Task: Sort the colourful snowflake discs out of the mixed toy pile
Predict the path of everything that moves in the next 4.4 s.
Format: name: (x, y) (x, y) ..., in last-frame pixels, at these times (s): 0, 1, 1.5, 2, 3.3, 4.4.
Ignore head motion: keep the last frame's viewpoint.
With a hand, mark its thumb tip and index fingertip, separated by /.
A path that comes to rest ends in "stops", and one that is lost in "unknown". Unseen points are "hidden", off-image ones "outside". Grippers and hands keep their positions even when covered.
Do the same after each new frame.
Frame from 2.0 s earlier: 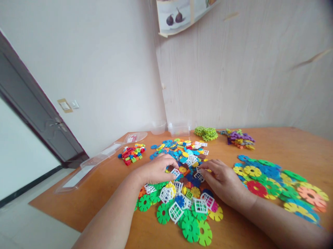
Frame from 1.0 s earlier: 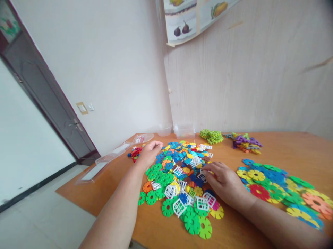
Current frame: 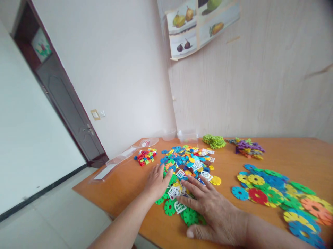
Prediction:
white lattice window piece: hidden (189, 183) (189, 183) (191, 181) (145, 174) (142, 177)
left hand: (172, 171)/(164, 165) (170, 152)/(174, 157) (183, 171)/(184, 167) (189, 185)/(188, 182) (144, 170)/(144, 170) (183, 173)/(183, 173)
right hand: (194, 238)/(179, 199) (191, 196)/(186, 177) (194, 188)/(193, 173) stops

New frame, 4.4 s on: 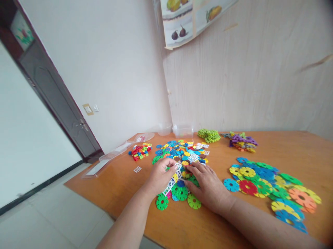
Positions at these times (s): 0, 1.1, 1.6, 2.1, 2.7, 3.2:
white lattice window piece: (177, 167) (145, 167) (141, 168) (138, 169) stops
left hand: (176, 167)/(176, 167) (142, 162)/(142, 159) (144, 163)/(146, 163) (155, 159)/(157, 162) (165, 159)/(167, 157) (192, 155)/(195, 153)
right hand: (187, 181)/(186, 169) (187, 181)/(187, 170) (187, 181)/(187, 169) (192, 174)/(187, 170) (193, 178)/(188, 172) (198, 165)/(197, 165)

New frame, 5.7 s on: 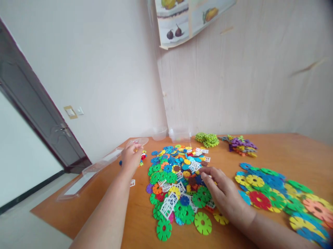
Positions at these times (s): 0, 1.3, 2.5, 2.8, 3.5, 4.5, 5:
small red building block: hidden hidden hidden (191, 179) (164, 154) hidden hidden
left hand: (145, 147)/(146, 146) (190, 184)/(193, 179) (191, 183)/(191, 179) (192, 183)/(197, 178) (167, 157)/(167, 155) unknown
right hand: (204, 176)/(200, 174) (200, 184)/(198, 185) (197, 186)/(198, 188) (198, 181)/(198, 182) (202, 179)/(200, 173) stops

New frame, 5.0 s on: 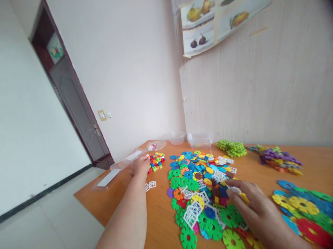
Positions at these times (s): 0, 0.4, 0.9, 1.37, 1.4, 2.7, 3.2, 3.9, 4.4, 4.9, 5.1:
small white toy piece: (234, 190) (234, 190) (235, 189) (235, 189) (234, 189) (234, 190) (233, 189) (229, 187) stops
right hand: (230, 192)/(226, 185) (230, 192)/(226, 184) (231, 191)/(226, 184) (232, 190)/(226, 183) (232, 191)/(226, 183) (230, 191)/(226, 184) (229, 191)/(224, 184) (226, 189)/(220, 182) (226, 188)/(220, 183) stops

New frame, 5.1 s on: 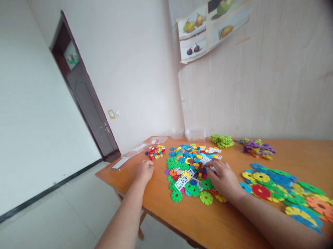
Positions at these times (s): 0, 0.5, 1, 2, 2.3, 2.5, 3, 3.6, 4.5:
left hand: (151, 167)/(153, 165) (155, 165)/(158, 162) (176, 168)/(181, 165) (188, 167)/(187, 163) (193, 157)/(193, 153) (188, 147)/(189, 147) (180, 162)/(182, 157) (184, 166)/(184, 161) (199, 162)/(198, 158)
right hand: (209, 169)/(205, 167) (209, 169)/(206, 168) (209, 168)/(206, 167) (208, 169)/(204, 168) (208, 170)/(204, 168) (209, 170)/(205, 168) (209, 170)/(205, 168) (209, 170)/(205, 168) (202, 171)/(203, 156)

